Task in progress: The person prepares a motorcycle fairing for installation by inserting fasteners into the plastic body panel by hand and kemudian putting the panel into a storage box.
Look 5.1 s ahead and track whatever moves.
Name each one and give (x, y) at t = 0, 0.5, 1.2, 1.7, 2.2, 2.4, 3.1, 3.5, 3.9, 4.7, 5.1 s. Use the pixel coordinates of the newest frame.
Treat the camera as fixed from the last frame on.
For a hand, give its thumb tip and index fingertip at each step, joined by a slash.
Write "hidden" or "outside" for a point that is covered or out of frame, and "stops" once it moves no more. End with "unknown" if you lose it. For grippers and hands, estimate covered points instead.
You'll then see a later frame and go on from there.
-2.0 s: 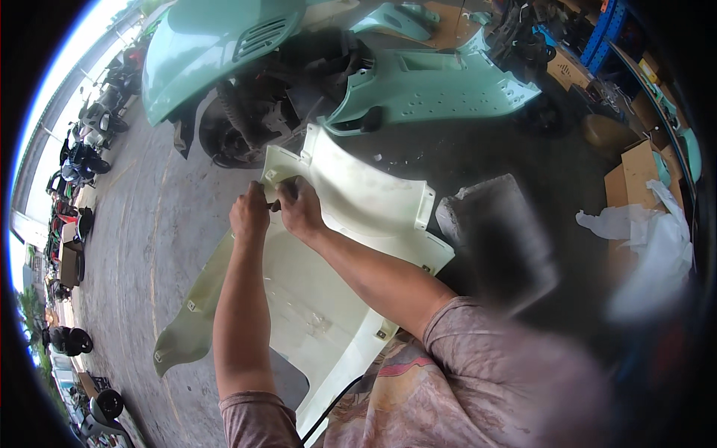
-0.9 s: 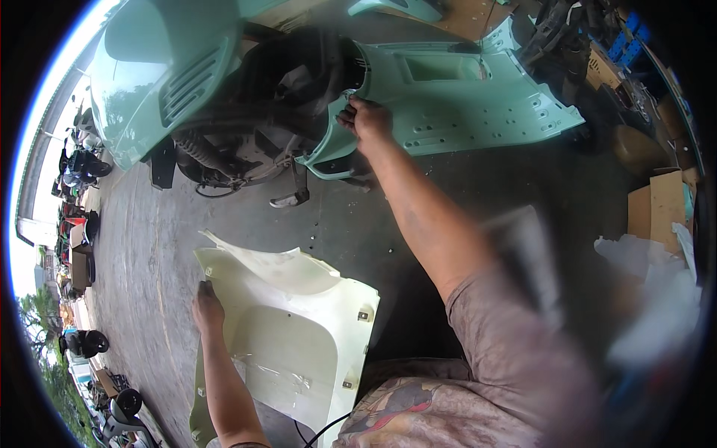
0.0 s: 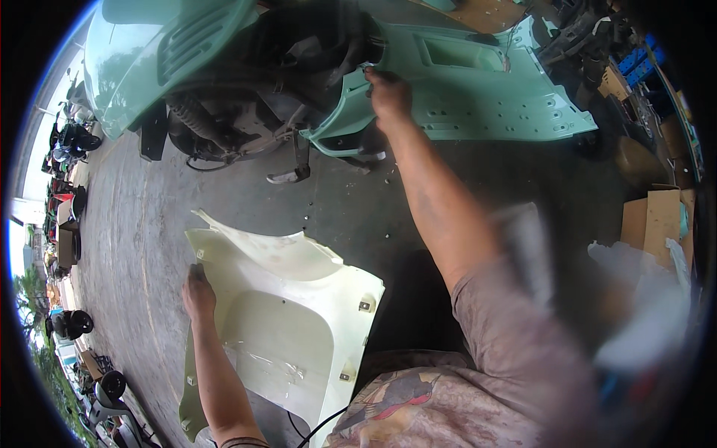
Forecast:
mint green fairing panel with cream inner side: (280, 320) (283, 315) (278, 313) (280, 308) (298, 283) (322, 331) outside outside hidden hidden (663, 308)
left hand: (201, 266)/(201, 271) (205, 264)/(206, 267) (202, 258)/(202, 263) (203, 244)/(203, 248) (226, 200)/(227, 202) (271, 206)/(267, 208) (519, 338)/(503, 315) (610, 371)/(602, 342) unknown
right hand: (366, 70)/(366, 73) (364, 67)/(366, 74) (364, 73)/(365, 64) (358, 76)/(370, 64) (431, 330)/(421, 303) (423, 384)/(425, 356) unknown

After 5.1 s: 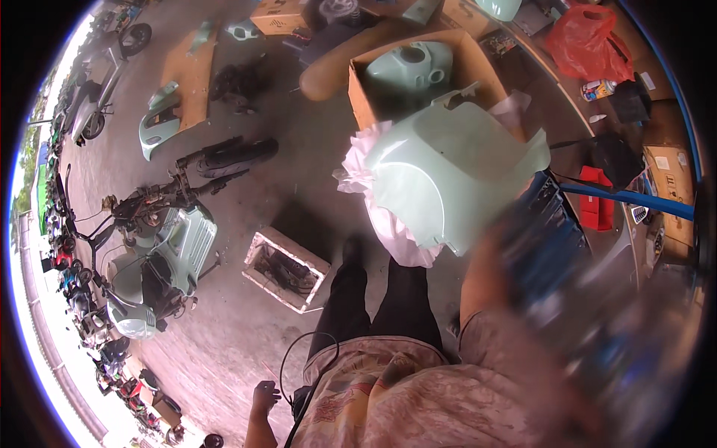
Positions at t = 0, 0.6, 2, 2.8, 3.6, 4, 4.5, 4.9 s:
mint green fairing panel with cream inner side: (448, 170) (451, 170) (444, 198) (446, 203) (446, 194) (440, 194) (440, 207) (440, 207)
left hand: (270, 380)/(272, 381) (296, 371)/(298, 371) (424, 226)/(432, 205) (465, 198)/(477, 181) (325, 244)/(319, 231) (291, 276)/(290, 274) (285, 334)/(288, 332) (312, 396)/(317, 393)
right hand: (512, 199)/(499, 185) (506, 193)/(491, 184) (453, 247)/(441, 249) (445, 246)/(445, 252) (461, 200)/(477, 189) (462, 225)/(473, 218) (449, 306)/(451, 303) (430, 275)/(436, 272)

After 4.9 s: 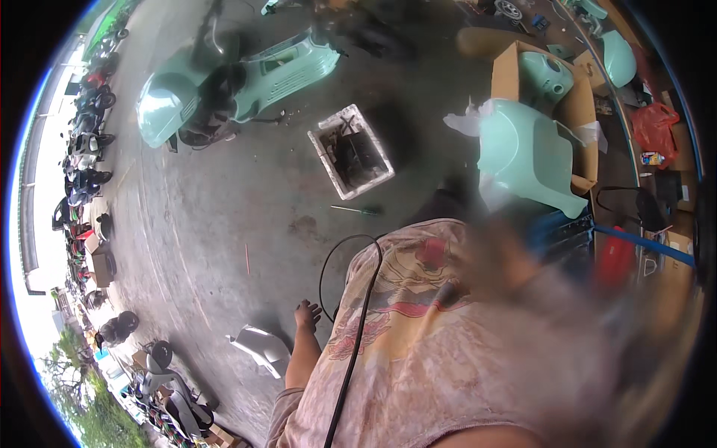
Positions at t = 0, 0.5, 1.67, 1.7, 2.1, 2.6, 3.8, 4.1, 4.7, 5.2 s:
left hand: (305, 298)/(309, 299) (260, 265)/(267, 264) (212, 133)/(214, 129) (215, 130)/(216, 125) (218, 126)/(208, 115) (213, 125)/(209, 114) (210, 127)/(200, 120) (210, 127)/(197, 121) (212, 125)/(201, 119) (212, 125)/(203, 117)
right hand: (477, 215)/(480, 218) (446, 208)/(456, 208) (317, 170)/(322, 173) (316, 167)/(322, 170) (325, 161)/(327, 158) (325, 162)/(325, 160) (328, 173)/(331, 173) (325, 174)/(331, 174) (331, 160)/(334, 157) (323, 160)/(327, 158)

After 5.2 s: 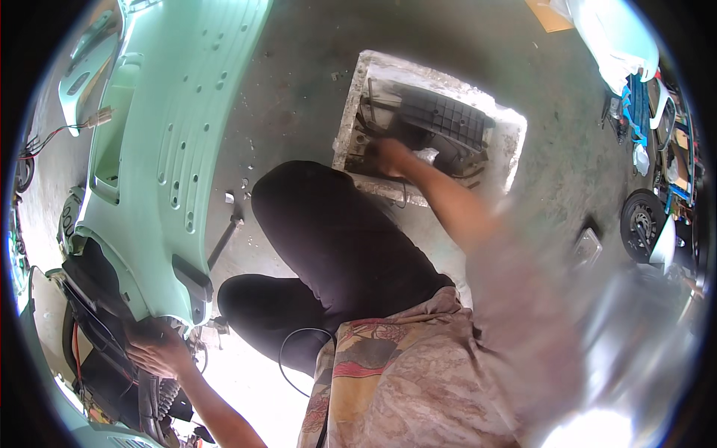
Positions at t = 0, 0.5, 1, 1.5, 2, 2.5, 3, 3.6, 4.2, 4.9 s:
small metal fastener: hidden hidden hidden hidden hidden hidden hidden hidden (222, 166) (96, 239)
left hand: (149, 318)/(125, 330) (150, 321)/(125, 333) (147, 320)/(123, 329) (147, 320)/(123, 332) (161, 308)/(133, 321) (166, 305)/(135, 306) (167, 297)/(137, 294) (169, 293)/(142, 292) (110, 299)/(94, 299) (70, 255)/(87, 242)
right hand: (371, 159)/(369, 151) (370, 148)/(362, 143) (371, 153)/(365, 144) (372, 163)/(362, 158) (365, 160)/(363, 152) (377, 148)/(374, 141) (364, 136)/(364, 130) (306, 145)/(314, 139) (230, 174)/(223, 167) (97, 243)/(97, 232)

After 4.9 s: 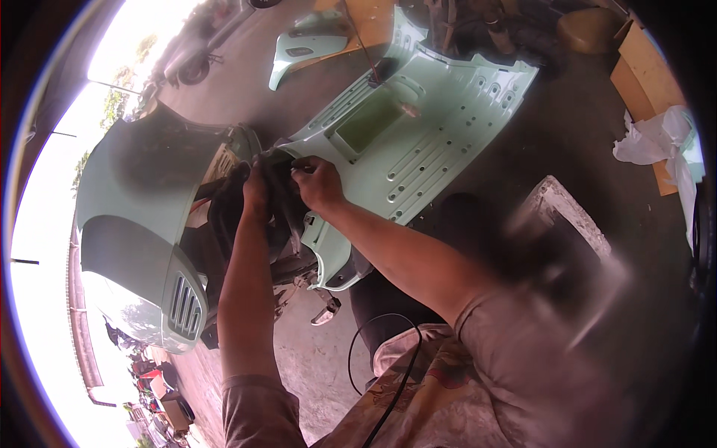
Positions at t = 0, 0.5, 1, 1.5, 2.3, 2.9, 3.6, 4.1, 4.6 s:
right hand: (295, 172)/(297, 165) (274, 168)/(273, 171) (267, 164)/(262, 166) (271, 158)/(270, 162) (256, 171)/(256, 175) (261, 166)/(263, 173) (268, 168)/(273, 170) (264, 172)/(270, 174) (269, 166)/(275, 169)

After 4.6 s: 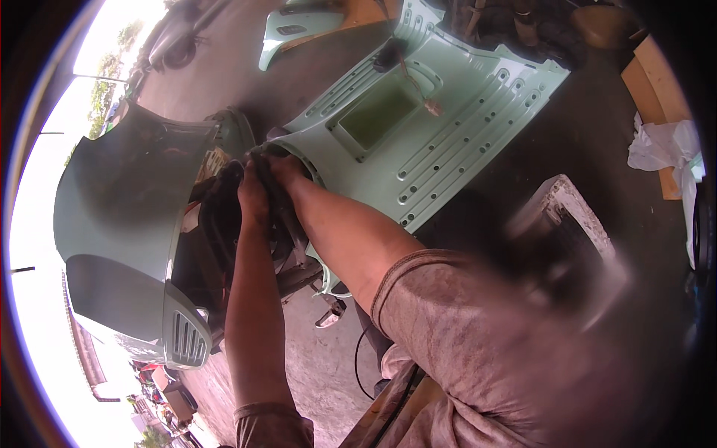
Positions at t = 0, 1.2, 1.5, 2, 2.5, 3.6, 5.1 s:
left hand: (248, 159)/(265, 159) (251, 154)/(266, 157) (245, 166)/(258, 167) (246, 164)/(259, 166) (244, 166)/(256, 168) (245, 159)/(255, 167) (298, 181)/(313, 180)
right hand: (262, 158)/(269, 159) (267, 155)/(269, 159) (256, 163)/(258, 169) (258, 164)/(271, 165) (257, 163)/(266, 166) (258, 157)/(267, 157) (348, 196)/(352, 187)

